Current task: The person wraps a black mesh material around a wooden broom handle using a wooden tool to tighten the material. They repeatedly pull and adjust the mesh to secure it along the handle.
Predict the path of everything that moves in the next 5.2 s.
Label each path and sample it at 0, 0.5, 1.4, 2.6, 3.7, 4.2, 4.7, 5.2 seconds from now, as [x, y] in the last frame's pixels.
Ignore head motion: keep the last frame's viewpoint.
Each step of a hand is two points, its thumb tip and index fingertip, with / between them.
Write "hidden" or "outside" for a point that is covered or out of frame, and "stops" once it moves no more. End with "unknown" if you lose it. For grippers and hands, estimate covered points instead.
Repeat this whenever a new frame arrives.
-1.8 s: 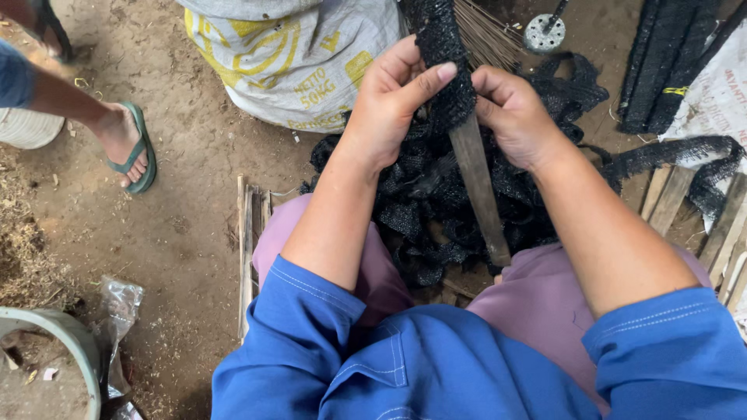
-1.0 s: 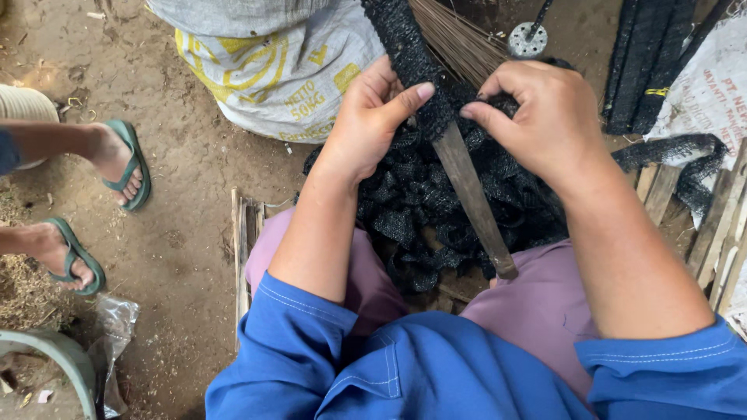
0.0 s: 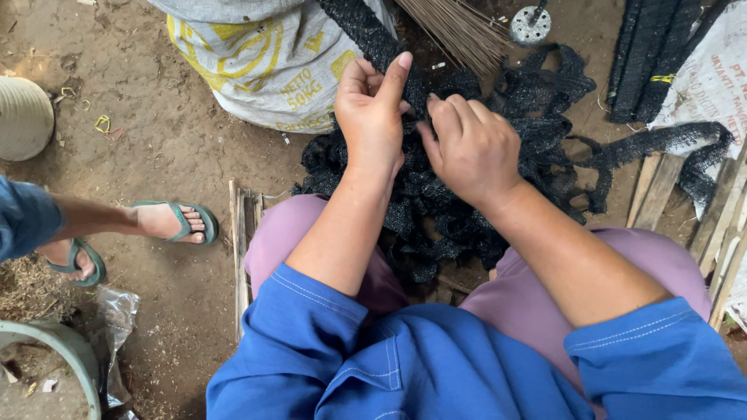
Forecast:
wooden stick wrapped in black mesh: [388, 56] [402, 68] [308, 40] [439, 107] [423, 88] [424, 84] [430, 81] [411, 67]
black mesh strip: [423, 99] [448, 89] [423, 117] [458, 172] [445, 133] [449, 126] [449, 123] [446, 113]
left hand: [404, 57]/[383, 74] [448, 87]/[415, 105] [361, 43]/[353, 41] [443, 173]/[448, 142] [443, 118]/[436, 118] [443, 113]/[422, 107] [451, 98]/[432, 97] [436, 84]/[422, 78]
right hand: [420, 123]/[432, 101] [443, 108]/[453, 111] [464, 162]/[468, 156] [429, 155]/[416, 176] [457, 138]/[459, 133] [461, 137]/[474, 130] [457, 130]/[460, 123] [445, 132]/[455, 128]

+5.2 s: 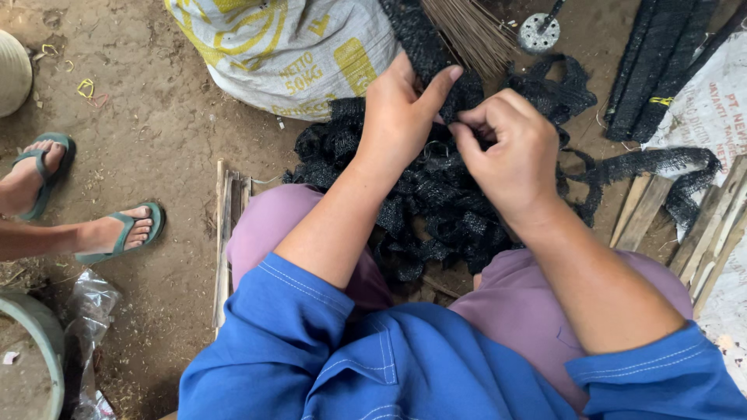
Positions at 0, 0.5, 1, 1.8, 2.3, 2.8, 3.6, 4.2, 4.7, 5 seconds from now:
wooden stick wrapped in black mesh: [428, 56] [404, 54] [298, 16] [363, 36] [371, 42] [355, 47] [388, 67] [388, 76] [393, 57] [394, 52]
black mesh strip: [460, 107] [451, 106] [440, 100] [450, 112] [447, 113] [455, 114] [465, 125] [472, 130] [459, 114] [452, 114]
left hand: [453, 76]/[439, 69] [450, 81]/[437, 69] [363, 29]/[337, 8] [452, 70]/[438, 39] [457, 68]/[441, 34] [437, 63]/[417, 36] [476, 92]/[468, 62] [482, 98]/[472, 71] [469, 89]/[461, 60] [462, 84]/[453, 53]
right hand: [457, 127]/[468, 123] [461, 127]/[461, 102] [519, 178]/[519, 171] [463, 125]/[447, 115] [432, 150]/[433, 151] [448, 144]/[479, 153] [491, 110]/[463, 105] [487, 124]/[473, 115] [460, 130]/[457, 122] [449, 131]/[446, 124]

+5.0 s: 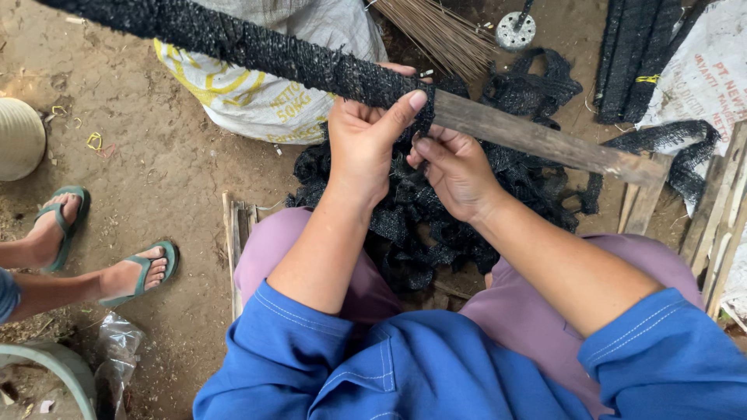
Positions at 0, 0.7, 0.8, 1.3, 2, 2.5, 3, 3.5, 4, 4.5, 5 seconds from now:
wooden stick wrapped in black mesh: [353, 78] [361, 89] [374, 93] [392, 97] [384, 89] [375, 77] [331, 60] [417, 101] [420, 100] [404, 86] [401, 83]
black mesh strip: [420, 126] [433, 112] [447, 106] [438, 125] [409, 135] [403, 128] [382, 128] [442, 149] [432, 165] [437, 125] [438, 120]
left hand: [420, 99]/[408, 71] [388, 107]/[380, 89] [399, 120]/[393, 96] [423, 130]/[412, 118] [417, 107]/[382, 122] [416, 106]/[383, 98] [382, 85]/[357, 80] [441, 160]/[422, 130] [437, 141]/[419, 123] [431, 122]/[425, 94] [429, 116]/[422, 96]
right hand: [423, 142]/[420, 135] [464, 102]/[452, 88] [475, 83]/[459, 69] [455, 107]/[438, 106] [412, 167]/[401, 159] [410, 171]/[397, 149] [408, 256]/[398, 235] [441, 141]/[421, 144] [427, 164]/[420, 174] [431, 123]/[429, 127] [446, 114]/[451, 119]

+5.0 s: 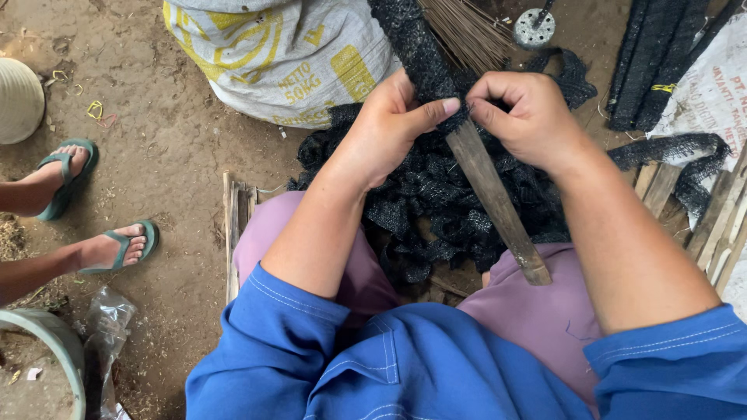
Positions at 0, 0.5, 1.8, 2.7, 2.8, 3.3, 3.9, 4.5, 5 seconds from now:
wooden stick wrapped in black mesh: [430, 70] [430, 71] [428, 69] [361, 52] [358, 43] [356, 47] [434, 104] [424, 134] [387, 104]
black mesh strip: [463, 112] [482, 112] [465, 114] [431, 103] [430, 103] [422, 109] [453, 143] [432, 164] [439, 145]
left hand: [456, 107]/[450, 86] [456, 106]/[449, 83] [457, 102]/[446, 82] [427, 73]/[392, 71] [423, 67]/[390, 58] [421, 77]/[384, 53] [447, 150]/[441, 138] [432, 188]/[435, 172] [409, 145]/[378, 131]
right hand: [471, 107]/[475, 112] [499, 112]/[508, 97] [469, 130]/[490, 129] [447, 163]/[423, 115] [448, 177]/[420, 134] [449, 201]/[437, 183] [467, 132]/[447, 124] [421, 170]/[399, 158] [445, 173]/[439, 169]

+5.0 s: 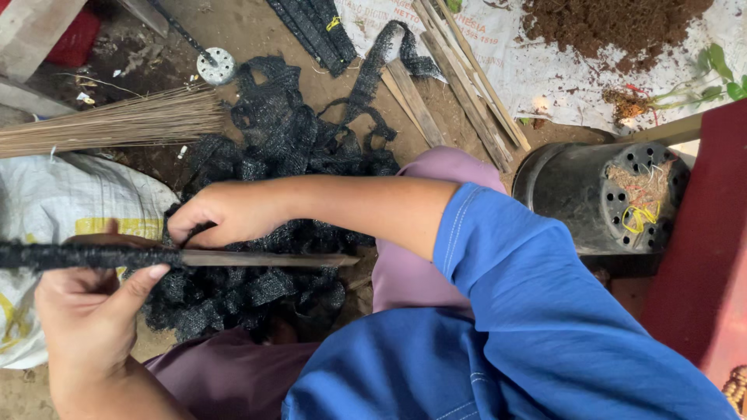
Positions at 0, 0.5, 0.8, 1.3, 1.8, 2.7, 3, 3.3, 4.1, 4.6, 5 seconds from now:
wooden stick wrapped in black mesh: [93, 257] [94, 248] [93, 238] [90, 233] [84, 214] [94, 215] [98, 213] [87, 220] [54, 219] [88, 235] [83, 233]
black mesh strip: [172, 239] [165, 242] [166, 234] [168, 230] [167, 213] [177, 212] [175, 213] [163, 216] [127, 215] [136, 211] [142, 230]
left hand: [153, 260]/[116, 278] [153, 255]/[140, 268] [155, 244]/[141, 283] [155, 237]/[146, 267] [162, 219]/[126, 217] [162, 229]/[129, 213] [164, 228]/[125, 201] [152, 228]/[106, 198] [118, 207]/[87, 221] [105, 208]/[107, 217] [93, 216]/[99, 222]
right hand: [188, 256]/[184, 257] [429, 94]/[439, 49] [574, 159]/[645, 139] [553, 183]/[613, 153] [504, 77]/[547, 37] [185, 206]/[190, 206] [180, 210]/[180, 193] [174, 212]/[176, 194] [165, 235]/[123, 213] [189, 232]/[120, 216] [242, 240]/[222, 250]

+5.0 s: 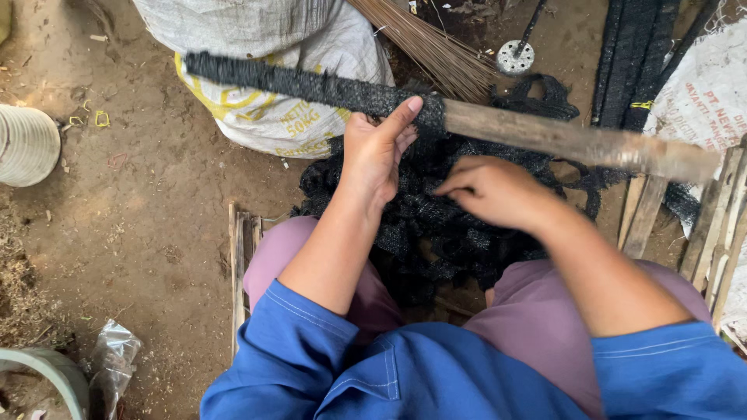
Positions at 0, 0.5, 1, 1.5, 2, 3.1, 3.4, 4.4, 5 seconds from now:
wooden stick wrapped in black mesh: [397, 107] [431, 115] [420, 121] [410, 119] [403, 109] [391, 102] [415, 112] [428, 117] [424, 117]
black mesh strip: [427, 138] [444, 180] [453, 156] [472, 149] [440, 160] [458, 145] [470, 148] [465, 169] [464, 157]
left hand: [417, 103]/[409, 108] [452, 134]/[447, 118] [443, 141]/[432, 110] [442, 139]/[421, 103] [441, 128]/[413, 111] [445, 128]/[433, 105] [458, 140]/[451, 121] [456, 157]/[449, 122] [454, 152]/[448, 119]
right hand: [452, 199]/[434, 193] [458, 189]/[424, 164] [464, 165]/[454, 152] [487, 147]/[504, 140] [449, 180]/[451, 176] [476, 161]/[478, 150] [456, 167]/[480, 148] [480, 148]/[449, 139] [474, 164]/[476, 159]

